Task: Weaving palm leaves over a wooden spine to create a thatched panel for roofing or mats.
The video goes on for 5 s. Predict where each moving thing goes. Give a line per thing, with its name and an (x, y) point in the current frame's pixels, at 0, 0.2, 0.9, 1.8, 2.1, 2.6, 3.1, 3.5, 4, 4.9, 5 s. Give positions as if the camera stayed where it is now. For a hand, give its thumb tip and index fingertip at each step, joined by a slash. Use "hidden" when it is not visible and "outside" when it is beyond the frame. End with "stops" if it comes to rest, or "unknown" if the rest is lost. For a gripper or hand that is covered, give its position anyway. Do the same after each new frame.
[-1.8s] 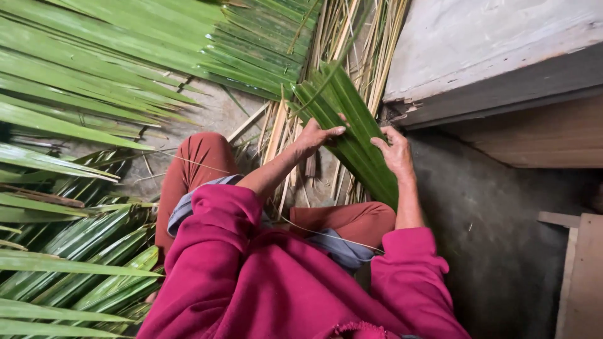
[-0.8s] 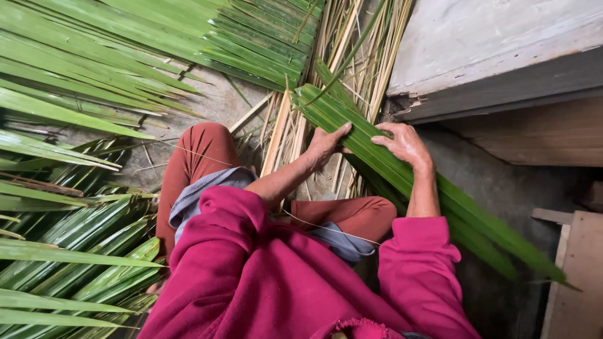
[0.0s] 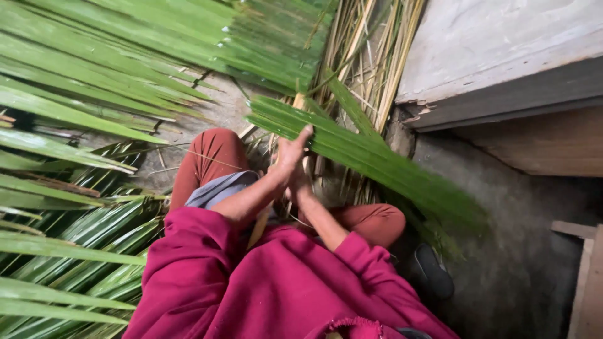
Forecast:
green palm leaf bunch: (363, 155) (361, 139) (346, 118) (337, 118) (340, 121) (343, 124) (336, 121) (338, 124) (334, 123) (335, 131) (336, 132)
left hand: (312, 117)/(299, 114) (288, 104)/(277, 111) (276, 87)/(272, 94) (271, 83)/(263, 96) (274, 88)/(263, 101) (285, 92)/(276, 97) (282, 91)/(275, 94) (282, 92)/(276, 94) (286, 92)/(276, 106) (288, 98)/(282, 103) (288, 98)/(282, 102)
right hand: (281, 168)/(280, 163) (285, 156)/(286, 146) (355, 157)/(369, 143) (301, 106)/(297, 91) (301, 108)/(298, 94) (306, 108)/(311, 96) (300, 104)/(323, 103) (298, 102)/(311, 110) (293, 98)/(314, 108) (293, 103)/(317, 111) (293, 102)/(319, 109)

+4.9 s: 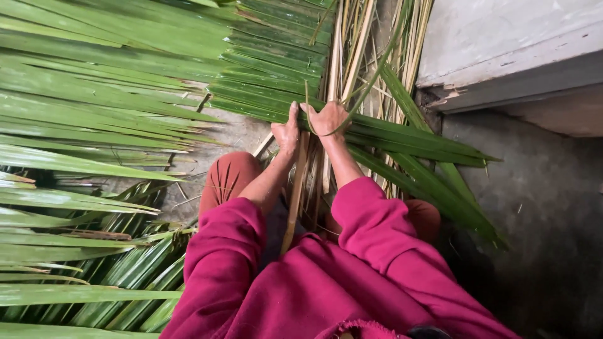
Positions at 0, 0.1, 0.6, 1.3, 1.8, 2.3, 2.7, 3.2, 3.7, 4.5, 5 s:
green palm leaf bunch: (351, 128) (351, 129) (351, 125) (349, 116) (349, 117) (351, 118) (357, 119) (311, 95) (276, 88) (222, 79) (203, 98)
thatch panel on wooden spine: (279, 49) (280, 50) (280, 44) (277, 39) (277, 40) (281, 43) (283, 34) (285, 29) (289, 29) (289, 30) (284, 44)
left hand: (298, 102)/(292, 108) (298, 103)/(292, 107) (297, 96)/(295, 102) (296, 94)/(294, 104) (298, 95)/(295, 106) (303, 88)/(298, 98) (304, 84)/(300, 98) (307, 83)/(301, 96) (305, 87)/(297, 108) (243, 64)/(245, 80) (242, 79)/(239, 95)
right hand: (303, 107)/(329, 111) (304, 107)/(331, 109) (304, 100)/(331, 106) (302, 95)/(330, 102) (304, 96)/(331, 102) (309, 94)/(327, 102) (310, 88)/(327, 94) (307, 85)/(322, 89) (307, 78)/(317, 81) (311, 88)/(314, 88) (345, 94)/(347, 93)

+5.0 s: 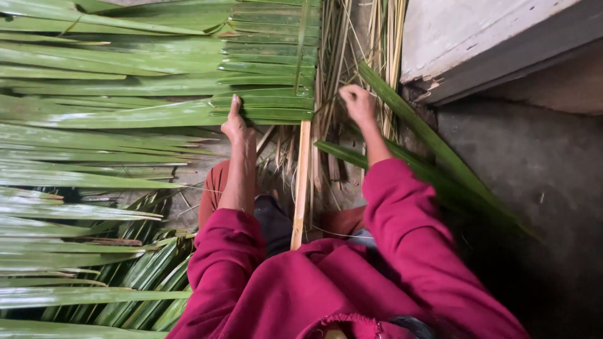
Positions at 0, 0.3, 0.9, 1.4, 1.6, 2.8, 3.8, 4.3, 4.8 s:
thatch panel on wooden spine: (269, 52) (265, 49) (263, 47) (267, 45) (267, 46) (269, 36) (268, 38) (270, 40) (265, 39)
right hand: (339, 92)/(341, 91) (384, 103)/(391, 94) (341, 89)/(338, 80) (379, 100)/(386, 86) (376, 92)/(382, 81) (380, 71)/(382, 67) (524, 75)/(525, 62) outside (340, 102)/(351, 98)

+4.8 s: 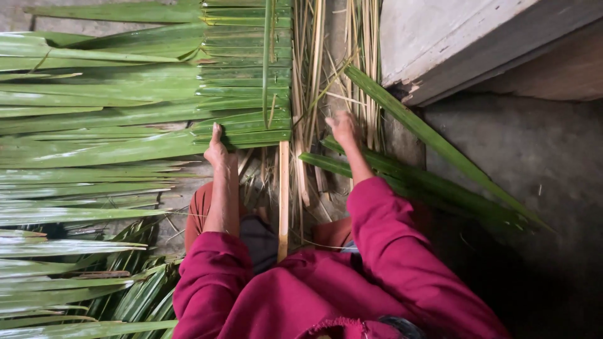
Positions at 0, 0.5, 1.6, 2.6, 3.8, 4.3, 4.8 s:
thatch panel on wooden spine: (245, 68) (247, 68) (249, 69) (249, 67) (254, 71) (253, 79) (253, 79)
left hand: (214, 119)/(219, 129) (217, 118)/(223, 126) (222, 126)/(225, 126) (223, 122)/(226, 129) (225, 119)/(221, 132) (224, 127)/(231, 130) (225, 126)/(221, 138)
right hand: (325, 118)/(336, 114) (516, 118)/(495, 85) (376, 125)/(377, 124) (92, 238)/(47, 237) unknown

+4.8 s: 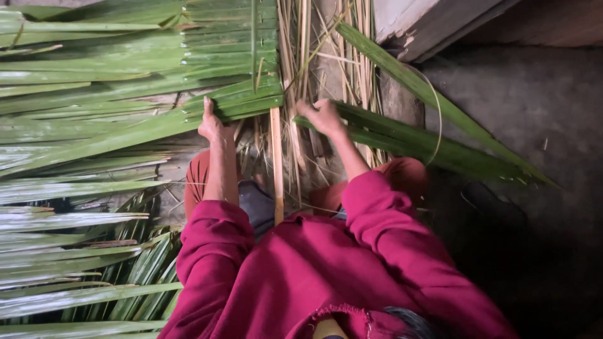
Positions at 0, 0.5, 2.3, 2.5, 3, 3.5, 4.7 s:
green palm leaf bunch: (177, 121) (177, 117) (141, 129) (166, 111) (177, 115) (179, 119) (176, 102)
left hand: (206, 91)/(205, 105) (206, 88)/(208, 100) (207, 88)/(215, 99) (198, 81)/(205, 90) (204, 88)/(206, 108) (206, 89)/(212, 110) (202, 79)/(209, 96)
right hand: (300, 107)/(310, 120) (312, 161)/(319, 142) outside (214, 231)/(191, 228) (285, 81)/(285, 84) (282, 72)/(287, 71) (273, 63)/(291, 61)

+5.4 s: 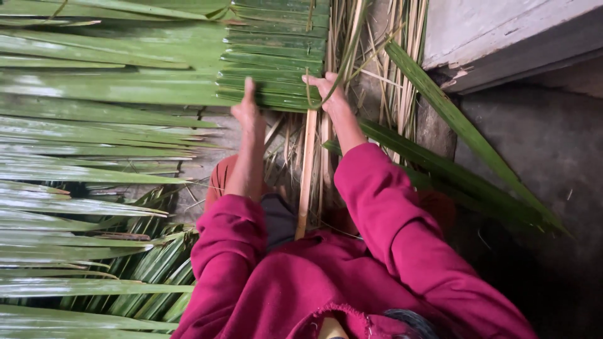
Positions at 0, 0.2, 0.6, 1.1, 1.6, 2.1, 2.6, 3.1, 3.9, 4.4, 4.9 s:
thatch panel on wooden spine: (277, 45) (270, 45) (275, 43) (275, 40) (278, 28) (276, 38) (274, 46) (273, 48) (274, 44) (276, 37) (279, 31)
thin green stitching strip: (351, 47) (351, 47) (351, 47) (335, 11) outside (382, 77) (350, 194) (317, 229) (281, 166) (301, 109) (332, 48)
left hand: (259, 70)/(256, 89) (298, 78)/(291, 95) (294, 77)/(290, 92) (294, 78)/(289, 92) (294, 84)/(298, 93) (293, 84)/(296, 91) (292, 81)/(290, 97) (292, 85)/(290, 96) (292, 85)/(295, 91) (294, 68)/(293, 89) (297, 64)/(293, 79)
right hand: (296, 76)/(315, 73) (296, 77)/(309, 78) (295, 71)/(308, 72) (293, 75)/(307, 78) (313, 23)/(313, 8) (329, 41)/(323, 46) (315, 72)/(315, 74) (307, 77)/(310, 78) (309, 73)/(308, 76) (323, 82)/(319, 65) (325, 73)/(320, 68)

